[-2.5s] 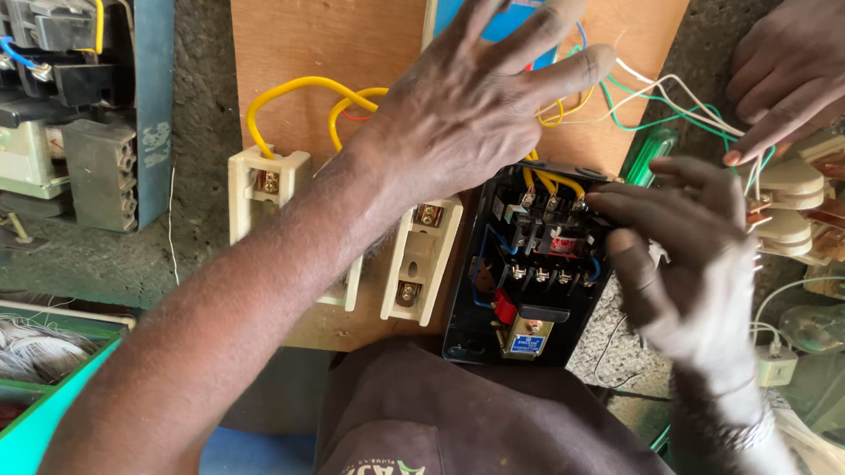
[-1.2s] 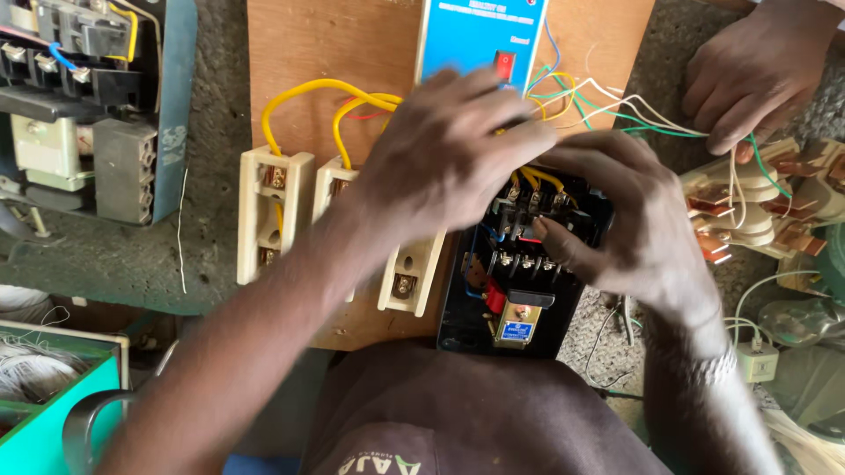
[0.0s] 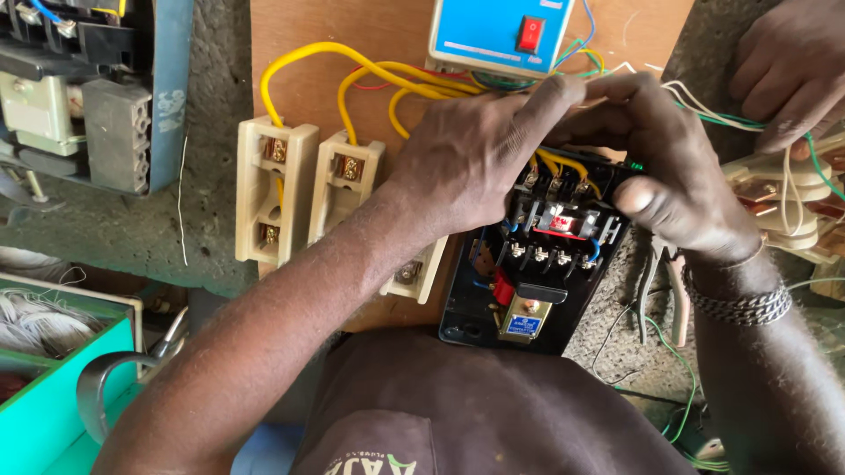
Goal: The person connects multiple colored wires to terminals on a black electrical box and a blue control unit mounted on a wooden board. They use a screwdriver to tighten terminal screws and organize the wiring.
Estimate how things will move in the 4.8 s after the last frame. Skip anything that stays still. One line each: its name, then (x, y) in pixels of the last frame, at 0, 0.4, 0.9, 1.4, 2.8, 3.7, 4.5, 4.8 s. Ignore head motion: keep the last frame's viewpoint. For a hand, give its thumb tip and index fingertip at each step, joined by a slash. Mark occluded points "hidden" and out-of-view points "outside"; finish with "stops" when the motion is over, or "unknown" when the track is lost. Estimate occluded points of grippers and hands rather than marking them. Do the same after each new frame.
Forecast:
thin blue wire: (589, 29) (589, 29) (589, 29) (589, 29) outside (814, 1) (478, 216) (461, 259)
left hand: (521, 161)/(567, 91) (538, 150)/(559, 118) (509, 140)/(546, 121) (507, 138)/(559, 109) (412, 70)/(379, 36) (410, 58)/(407, 0) (441, 241)/(419, 233) (433, 250)/(409, 240)
right hand: (637, 196)/(584, 95) (641, 172)/(581, 105) (667, 133)/(599, 81) (660, 195)/(575, 113) (559, 32)/(592, 31) outside (463, 269)/(477, 200) (511, 301)/(547, 261)

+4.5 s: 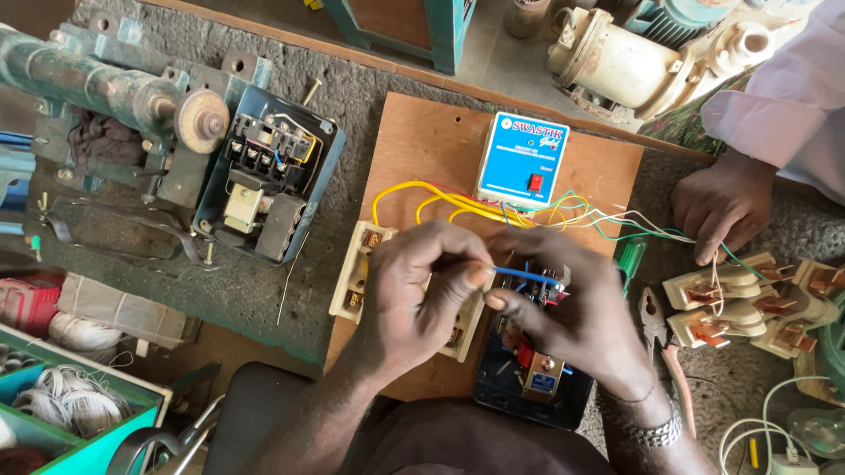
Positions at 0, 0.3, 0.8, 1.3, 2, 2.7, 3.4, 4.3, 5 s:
thin blue wire: (508, 270) (502, 285) (492, 257) (477, 253) (472, 252) (472, 259) (476, 265) (686, 304) (610, 173)
left hand: (490, 270)/(477, 269) (486, 274)/(473, 269) (509, 339)/(491, 336) (505, 340)/(491, 335) (508, 339)/(498, 333) (504, 327)/(494, 319) (519, 337)/(508, 331) (691, 306)/(663, 275) (547, 215)/(546, 219)
right hand: (499, 303)/(508, 263) (529, 305)/(545, 273) (520, 347)/(528, 337) (518, 335)/(526, 318) (518, 341)/(528, 333) (518, 320)/(528, 311) (549, 335)/(525, 329) (588, 281)/(595, 242) (639, 202)/(639, 195)

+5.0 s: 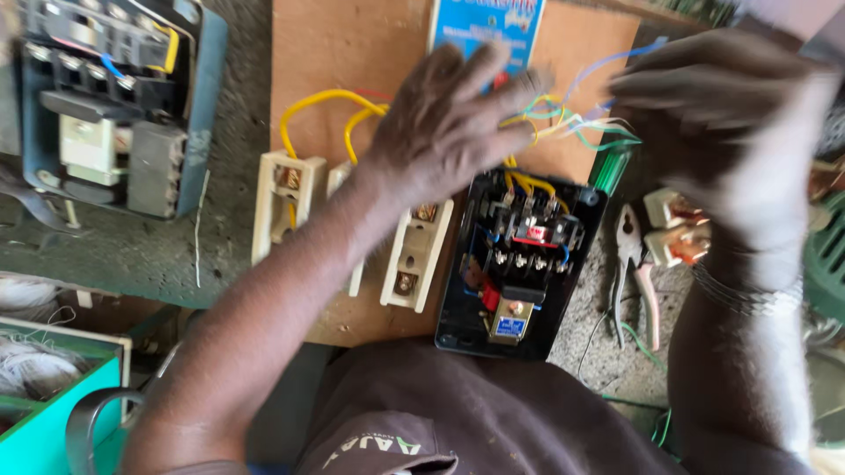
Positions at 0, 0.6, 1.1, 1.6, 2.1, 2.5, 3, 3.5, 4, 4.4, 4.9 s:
thin blue wire: (601, 63) (526, 148) (523, 147) (520, 148) (515, 155) (505, 158) (536, 102) (540, 87) (537, 78) stops
left hand: (513, 126)/(512, 131) (488, 113)/(506, 125) unknown
right hand: (633, 103)/(634, 93) (586, 141)/(564, 127) (573, 139)/(551, 123) (563, 142)/(544, 125) (532, 157)/(532, 139) (521, 161)/(519, 151) (521, 163)/(525, 152) (514, 162)/(520, 156) (517, 164)/(520, 153) (534, 146)/(537, 140) (525, 169)/(523, 148)

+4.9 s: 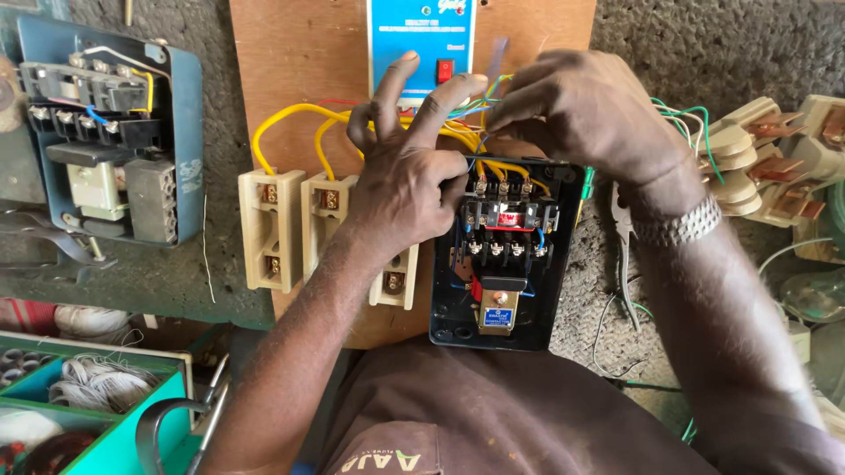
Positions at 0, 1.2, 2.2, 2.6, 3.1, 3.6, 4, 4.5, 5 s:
thin blue wire: (496, 63) (464, 185) (516, 161) (542, 153) (553, 165) (548, 164) (545, 160) (543, 160) (535, 170)
left hand: (448, 184)/(446, 193) (444, 218)/(443, 222) (529, 168)/(528, 145) (524, 166)/(517, 160) (548, 169)/(541, 165) (541, 167)/(534, 160) (536, 164)/(531, 157) (533, 165)/(529, 156) (523, 165)/(520, 159)
right hand: (498, 154)/(493, 133) (488, 155)/(474, 143) (544, 155)/(550, 149) (569, 166)/(591, 143) (572, 176)/(581, 162) (571, 167)/(576, 159) (565, 161)/(569, 153) (564, 159)/(571, 157) (565, 196)/(564, 175)

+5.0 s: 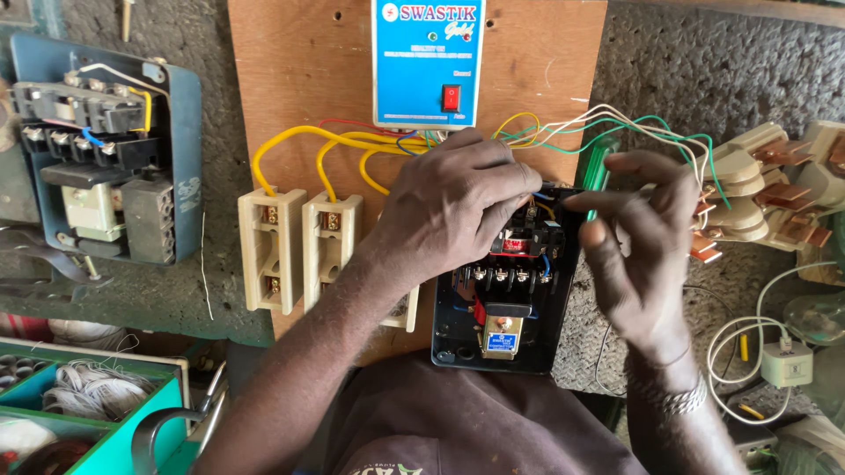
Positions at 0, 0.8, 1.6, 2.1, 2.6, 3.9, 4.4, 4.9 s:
thin blue wire: (541, 197) (404, 151) (402, 155) (400, 153) stops
left hand: (529, 191)/(526, 185) (543, 201)/(495, 216) (555, 218)/(515, 220) (553, 217)/(509, 213) (544, 206)/(528, 208) (538, 203)/(524, 207) (557, 216)/(514, 214) (538, 215)/(512, 218)
right hand: (571, 223)/(569, 199) (600, 259)/(549, 209) (592, 261)/(556, 213) (595, 268)/(555, 214) (590, 268)/(541, 217) (619, 275)/(545, 213) (652, 266)/(566, 220) (637, 257)/(565, 219)

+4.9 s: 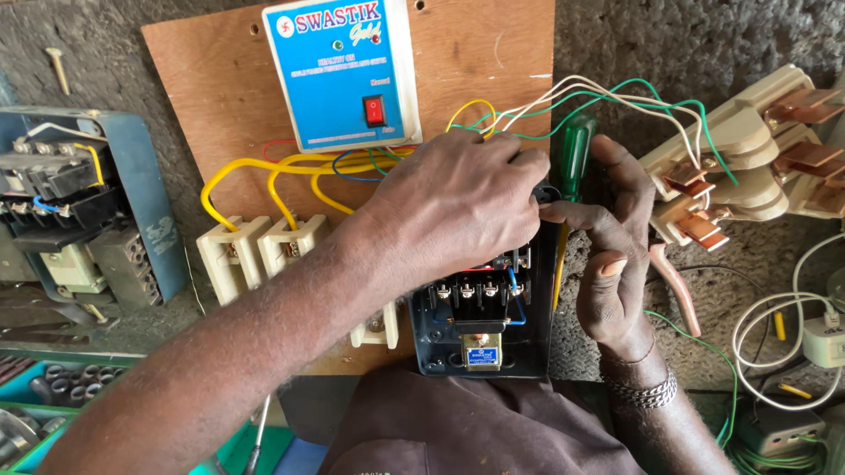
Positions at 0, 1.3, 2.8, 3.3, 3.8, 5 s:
thin blue wire: (343, 172) (340, 171) (356, 161) (362, 154) stops
green-handled screwdriver with yellow shaft: (568, 203) (568, 203) hidden hidden (821, 339) outside
left hand: (511, 214)/(482, 220) (522, 210)/(466, 218) (574, 180)/(522, 198) (532, 184)/(475, 202) (538, 191)/(496, 206) (511, 184)/(499, 208)
right hand: (612, 265)/(544, 213) (631, 258)/(594, 205) unknown

